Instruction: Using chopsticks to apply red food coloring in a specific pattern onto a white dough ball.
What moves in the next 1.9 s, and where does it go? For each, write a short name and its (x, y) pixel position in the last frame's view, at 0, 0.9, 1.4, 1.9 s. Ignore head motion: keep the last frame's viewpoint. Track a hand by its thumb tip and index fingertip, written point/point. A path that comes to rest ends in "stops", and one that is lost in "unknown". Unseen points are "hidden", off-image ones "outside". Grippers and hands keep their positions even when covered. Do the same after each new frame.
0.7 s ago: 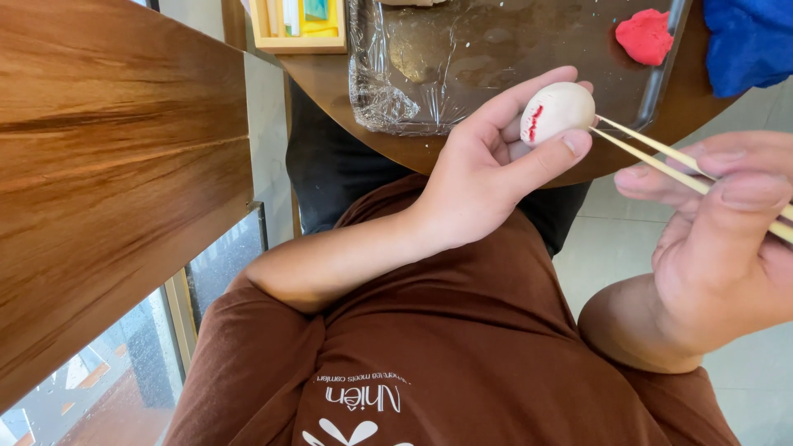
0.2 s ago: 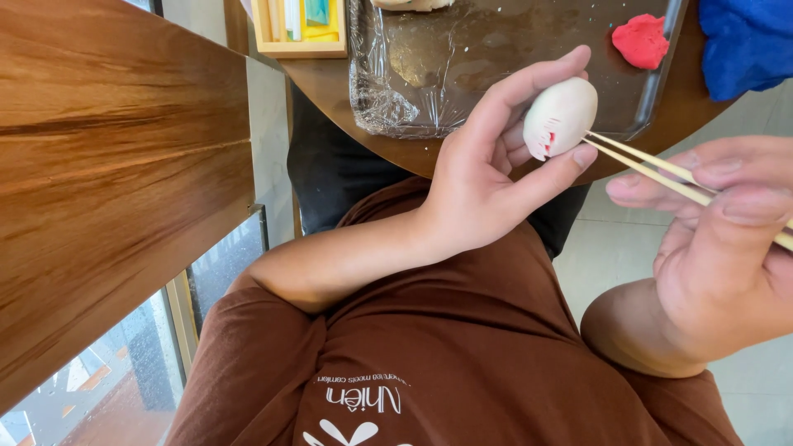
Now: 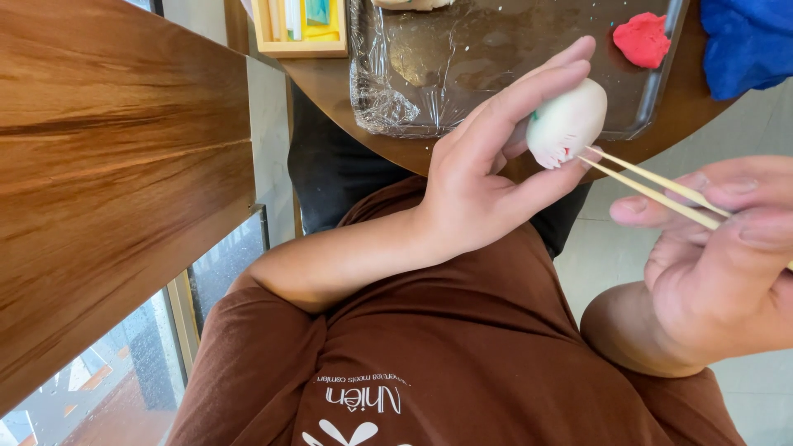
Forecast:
pair of wooden chopsticks: (684, 201) (681, 215) (680, 221) (677, 220)
right hand: (768, 221)/(733, 225) (773, 221)/(710, 214) (756, 230)/(693, 211) (753, 228)/(689, 212)

